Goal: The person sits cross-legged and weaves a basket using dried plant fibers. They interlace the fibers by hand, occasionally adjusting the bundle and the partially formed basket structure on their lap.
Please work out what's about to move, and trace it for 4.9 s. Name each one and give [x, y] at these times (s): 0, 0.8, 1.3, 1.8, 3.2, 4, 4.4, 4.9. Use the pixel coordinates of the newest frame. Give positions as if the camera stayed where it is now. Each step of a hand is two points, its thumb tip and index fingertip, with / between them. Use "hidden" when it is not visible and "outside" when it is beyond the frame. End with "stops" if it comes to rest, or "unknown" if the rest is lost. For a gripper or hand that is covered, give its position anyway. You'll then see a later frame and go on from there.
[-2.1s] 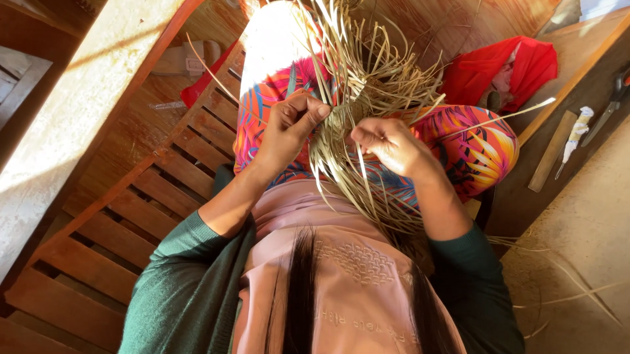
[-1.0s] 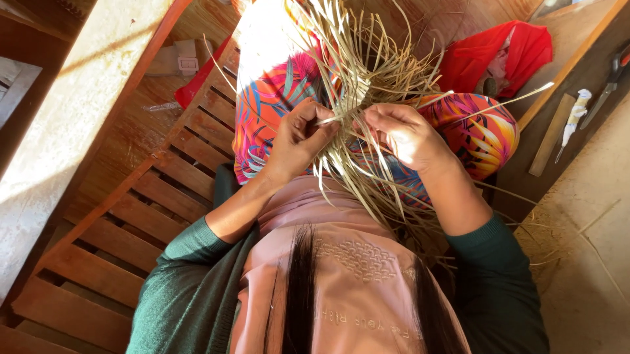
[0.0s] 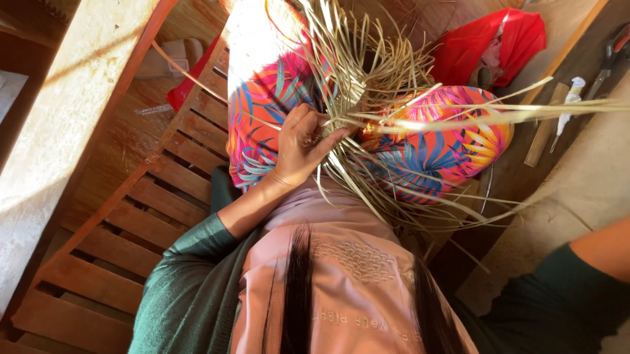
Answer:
partially woven fiber basket: [345, 108] [349, 112] [347, 119] [343, 107] [347, 117] [333, 110] stops
left hand: [346, 132]/[323, 130] [322, 106]/[312, 120] [344, 117]/[338, 117] [334, 114]/[331, 117] [340, 122]/[339, 119] [313, 119]/[316, 116] [316, 123]/[316, 120] [312, 123]/[313, 126]
right hand: [524, 135]/[535, 104] [375, 181]/[367, 141] [350, 133]/[362, 117] [345, 120]/[341, 120] [357, 104]/[355, 110] [326, 131]/[321, 119] [321, 116]/[321, 114] [322, 140]/[323, 139]

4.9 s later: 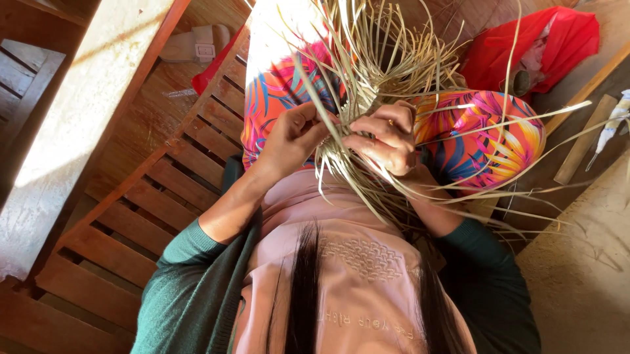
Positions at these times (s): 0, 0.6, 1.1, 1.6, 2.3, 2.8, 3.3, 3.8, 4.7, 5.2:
partially woven fiber basket: [354, 116] [361, 116] [361, 118] [357, 119] [360, 121] [358, 127] [361, 120] [364, 124] stops
left hand: [333, 127]/[334, 130] [343, 131]/[340, 131] [341, 121]/[335, 117] [338, 130]/[339, 124] [336, 125]/[340, 124] [337, 128]/[332, 131] [327, 115]/[332, 121] [345, 134]/[344, 136] [342, 120]/[342, 128] [348, 135]/[343, 135]
right hand: [343, 145]/[343, 145] [344, 123]/[348, 119] [351, 127]/[349, 132] [346, 130]/[347, 131] [338, 143]/[339, 143] [338, 107]/[341, 105] [341, 140]/[343, 142] [345, 122]/[347, 119] [358, 143]/[351, 132] [359, 120]/[356, 122]

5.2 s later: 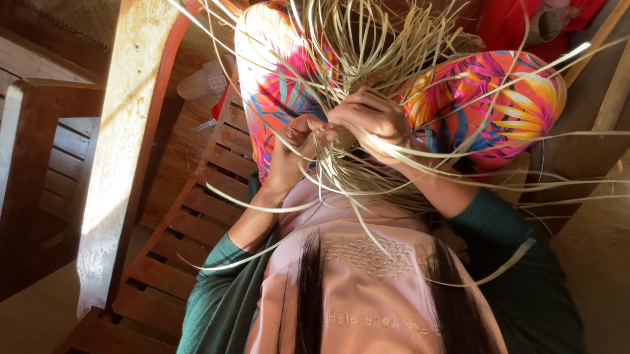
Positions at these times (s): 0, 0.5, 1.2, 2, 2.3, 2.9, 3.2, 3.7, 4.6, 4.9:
partially woven fiber basket: [346, 116] [344, 113] [350, 116] [351, 111] [352, 112] [355, 127] [359, 120] [366, 95] [371, 96] [358, 88]
left hand: [334, 133]/[330, 134] [320, 123]/[323, 137] [329, 127]/[330, 132] [315, 122]/[322, 121] [329, 131]/[327, 123] [342, 146]/[332, 140] [336, 135]/[332, 136] [340, 116]/[340, 105] [352, 115]/[346, 108] [322, 106]/[325, 103]
right hand: [332, 117]/[329, 120] [322, 124]/[325, 121] [330, 113]/[329, 116] [326, 138]/[329, 141] [342, 141]/[339, 143] [313, 83]/[326, 87] [322, 47]/[332, 62] outside outside outside

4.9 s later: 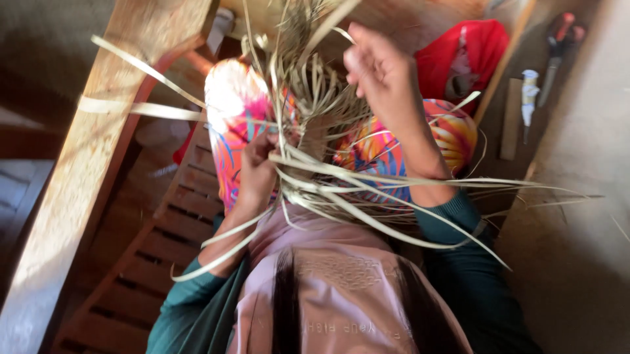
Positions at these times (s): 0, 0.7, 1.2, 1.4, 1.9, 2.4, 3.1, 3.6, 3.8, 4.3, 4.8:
partially woven fiber basket: [313, 138] [291, 146] [291, 151] [301, 142] [314, 145] [319, 141] [323, 146] [308, 152] stops
left hand: [282, 153]/[285, 150] [283, 135]/[284, 127] [284, 123]/[283, 126] [242, 86]/[247, 86] [215, 87]/[224, 88] [306, 154]/[300, 141] [308, 147]/[311, 145] [308, 149]/[303, 145] [306, 148]/[299, 142] [296, 113]/[296, 96] [215, 50]/[218, 55]
right hand: [352, 58]/[352, 29] [278, 180]/[265, 146] [301, 143]/[298, 146] [329, 161]/[336, 158] [356, 171]/[356, 175] [345, 180]/[341, 178] [546, 242]/[529, 253] [315, 146]/[312, 140] [308, 143]/[306, 140] [303, 142]/[305, 144] [303, 141]/[306, 140]

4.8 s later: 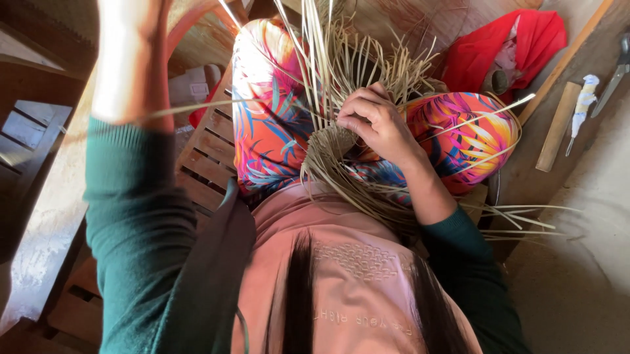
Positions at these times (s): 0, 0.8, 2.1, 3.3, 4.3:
left hand: [255, 7]/[257, 13] [323, 123]/[322, 121] [327, 136]/[317, 147] [322, 129]/[315, 130] [325, 138]/[315, 142]
right hand: [337, 121]/[340, 120] [339, 133]/[340, 129] [344, 152]/[352, 149] [338, 140]/[338, 139] [603, 40]/[592, 12]

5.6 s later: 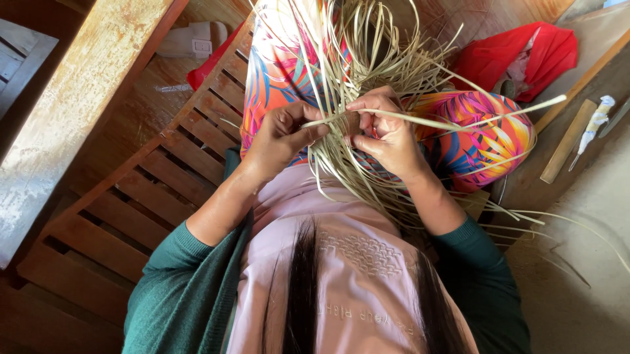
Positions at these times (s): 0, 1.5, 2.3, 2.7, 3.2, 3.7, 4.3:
partially woven fiber basket: [343, 120] [351, 121] [352, 123] [352, 124] [357, 125] [362, 127] [353, 130]
left hand: [331, 132]/[332, 125] [328, 133]/[329, 140] [330, 130]/[331, 136] [327, 128]/[330, 139] [338, 143]/[337, 152] [349, 145]/[350, 145] [342, 140]/[342, 134]
right hand: [342, 137]/[350, 108] outside [337, 126]/[336, 127] [335, 143]/[338, 146] [341, 163]/[338, 167] [349, 138]/[349, 139] [342, 148]/[348, 154]

